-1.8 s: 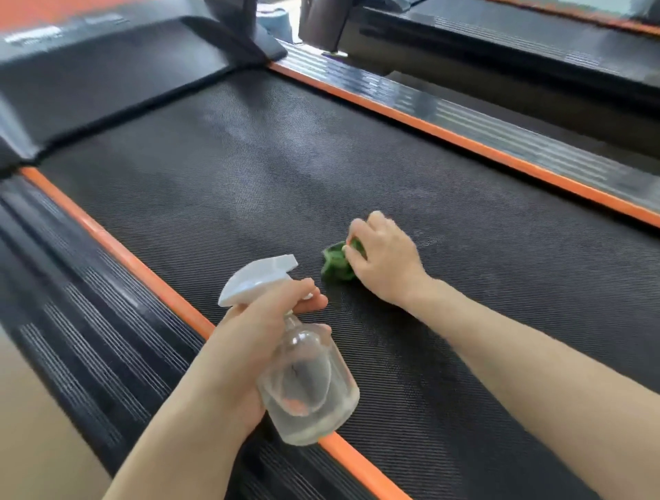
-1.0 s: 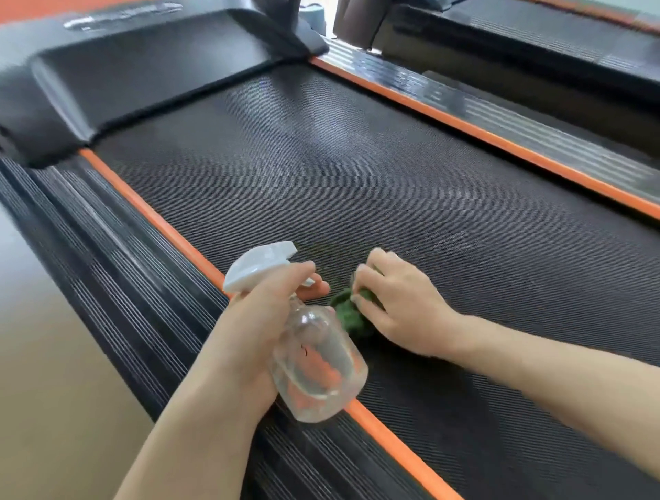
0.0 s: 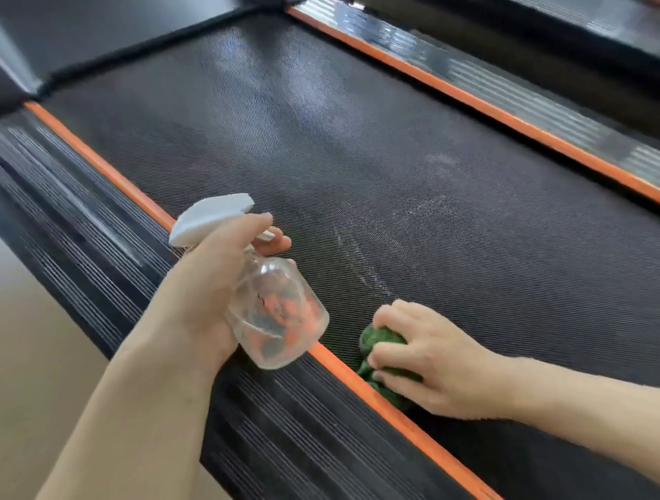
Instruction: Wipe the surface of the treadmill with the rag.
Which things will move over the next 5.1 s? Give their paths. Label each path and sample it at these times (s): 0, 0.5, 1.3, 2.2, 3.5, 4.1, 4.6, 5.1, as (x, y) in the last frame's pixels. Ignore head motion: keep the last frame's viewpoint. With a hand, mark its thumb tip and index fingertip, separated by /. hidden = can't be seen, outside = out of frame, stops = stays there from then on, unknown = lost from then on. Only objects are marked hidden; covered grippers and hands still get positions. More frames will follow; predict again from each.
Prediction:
clear spray bottle with white nozzle: (268, 292) (303, 307) (311, 277) (323, 302) (306, 304) (265, 290) (243, 277) (146, 264)
green rag: (382, 361) (344, 272) (423, 363) (350, 250) (360, 322) (343, 293) (354, 311) (238, 150)
left hand: (271, 216)/(275, 234) (307, 232)/(310, 244) (298, 211)/(299, 235) (320, 222)/(327, 241) (312, 220)/(315, 240) (262, 207)/(260, 232) (230, 200)/(232, 225) (155, 176)/(163, 198)
right hand: (375, 364)/(380, 361) (329, 281)/(336, 274) (411, 374)/(416, 367) (339, 266)/(345, 262) (351, 327)/(356, 320) (348, 274)/(357, 276) (353, 292)/(359, 291) (243, 133)/(255, 132)

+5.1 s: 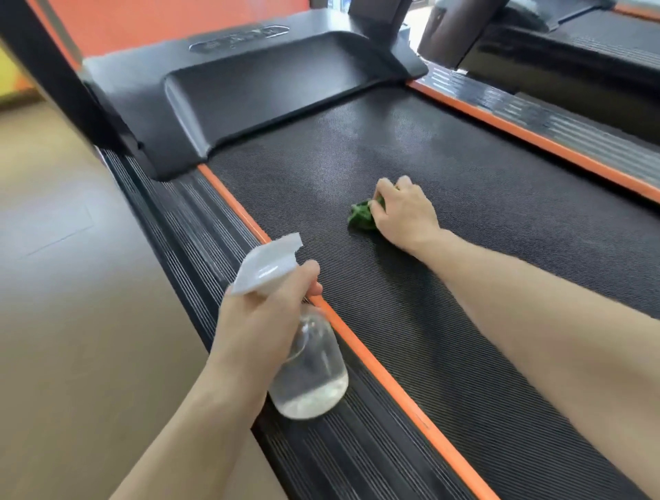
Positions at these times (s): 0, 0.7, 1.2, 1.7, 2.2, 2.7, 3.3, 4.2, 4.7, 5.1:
clear spray bottle with white nozzle: (304, 343) (285, 291) (286, 291) (285, 288) (275, 278) (276, 277) (262, 272) (231, 261) (228, 259) (235, 265)
green rag: (363, 215) (391, 314) (320, 229) (403, 345) (359, 312) (316, 254) (394, 343) (349, 300) (269, 226) (311, 263)
left hand: (324, 256)/(325, 277) (293, 243)/(303, 233) (291, 251)/(302, 232) (289, 247)/(298, 230) (280, 224)/(290, 230) (286, 227)/(294, 239) (258, 221)/(263, 237) (235, 220)/(238, 228) (237, 223)/(239, 222) (245, 216)/(250, 230)
right hand: (372, 201)/(382, 200) (399, 295)/(410, 297) (329, 218)/(339, 216) (388, 347)/(395, 343) (359, 302)/(370, 302) (324, 237)/(335, 237) (394, 335)/(400, 337) (343, 294)/(354, 295) (269, 219)/(281, 217) (304, 248)/(315, 246)

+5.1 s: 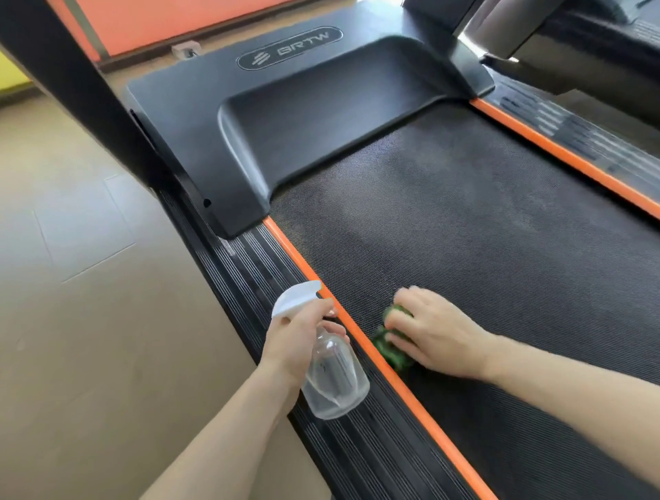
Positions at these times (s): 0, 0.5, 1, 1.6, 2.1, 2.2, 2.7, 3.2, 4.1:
clear spray bottle with white nozzle: (328, 361) (355, 297) (354, 279) (351, 292) (353, 288) (354, 288) (354, 286) (358, 287) (325, 263)
green rag: (392, 343) (472, 413) (430, 329) (413, 327) (385, 199) (395, 235) (455, 213) (454, 319) (338, 187)
left hand: (334, 305)/(338, 318) (372, 242)/(369, 263) (367, 227)/(365, 243) (350, 249)/(355, 258) (343, 250)/(363, 259) (342, 249)/(362, 257) (347, 250)/(364, 258) (352, 251)/(368, 256) (326, 210)/(332, 221)
right hand: (386, 328)/(393, 321) (474, 392)/(477, 395) (432, 313)/(441, 314) (415, 313)/(423, 313) (393, 188)/(403, 184) (402, 224)/(410, 224) (471, 203)/(480, 203) (457, 303)/(465, 302) (347, 175)/(354, 167)

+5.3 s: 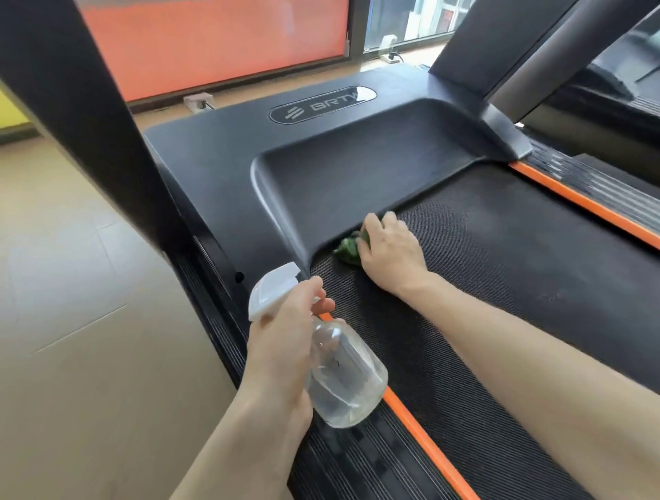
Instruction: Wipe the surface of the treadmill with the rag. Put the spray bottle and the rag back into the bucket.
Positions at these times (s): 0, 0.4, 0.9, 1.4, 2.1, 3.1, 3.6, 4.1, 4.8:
clear spray bottle with white nozzle: (332, 356) (330, 365) (311, 389) (310, 399) (286, 421) (286, 382) (279, 378) (286, 377) (218, 409)
green rag: (351, 248) (405, 319) (413, 364) (412, 364) (411, 365) (365, 331) (392, 375) (370, 272) (301, 368)
left hand: (322, 282)/(327, 295) (334, 288)/(333, 303) (318, 305)/(323, 337) (325, 320)/(323, 356) (321, 334)/(311, 376) (316, 294)/(311, 323) (305, 289)/(305, 323) (305, 277)/(305, 314) (276, 318)/(270, 343)
right hand: (360, 239)/(370, 234) (407, 303)/(411, 298) (419, 349)/(422, 347) (419, 349)/(422, 346) (418, 351)/(421, 347) (366, 315)/(367, 307) (395, 367)/(397, 362) (379, 265)/(387, 262) (336, 246)/(276, 323)

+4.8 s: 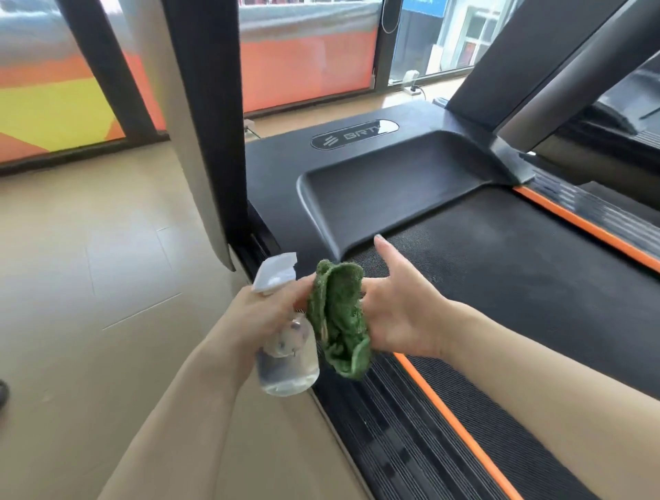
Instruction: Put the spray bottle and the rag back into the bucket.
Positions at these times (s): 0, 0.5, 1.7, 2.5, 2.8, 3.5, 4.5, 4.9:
clear spray bottle with white nozzle: (286, 338) (251, 340) (163, 338) (23, 356) outside hidden outside outside
green rag: (340, 318) (321, 306) (276, 316) (130, 339) outside outside outside outside
left hand: (328, 278)/(318, 302) (293, 282)/(274, 301) (197, 287)/(191, 278) (63, 338)/(19, 358) outside outside outside outside
right hand: (368, 235)/(322, 289) (317, 276)/(298, 291) (242, 252)/(254, 278) (140, 299)/(132, 302) outside/(6, 276) outside outside outside

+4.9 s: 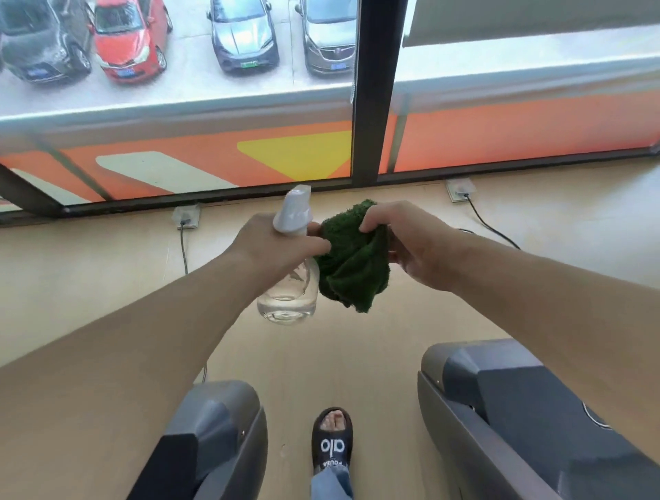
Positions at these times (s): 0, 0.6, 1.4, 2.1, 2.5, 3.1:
clear spray bottle with white nozzle: (291, 273) (452, 125) outside outside outside outside
green rag: (354, 258) (505, 137) outside outside outside outside
left hand: (330, 241)/(325, 229) (482, 127)/(471, 105) outside outside outside outside
right hand: (362, 233)/(356, 229) (518, 114)/(518, 120) outside outside outside outside

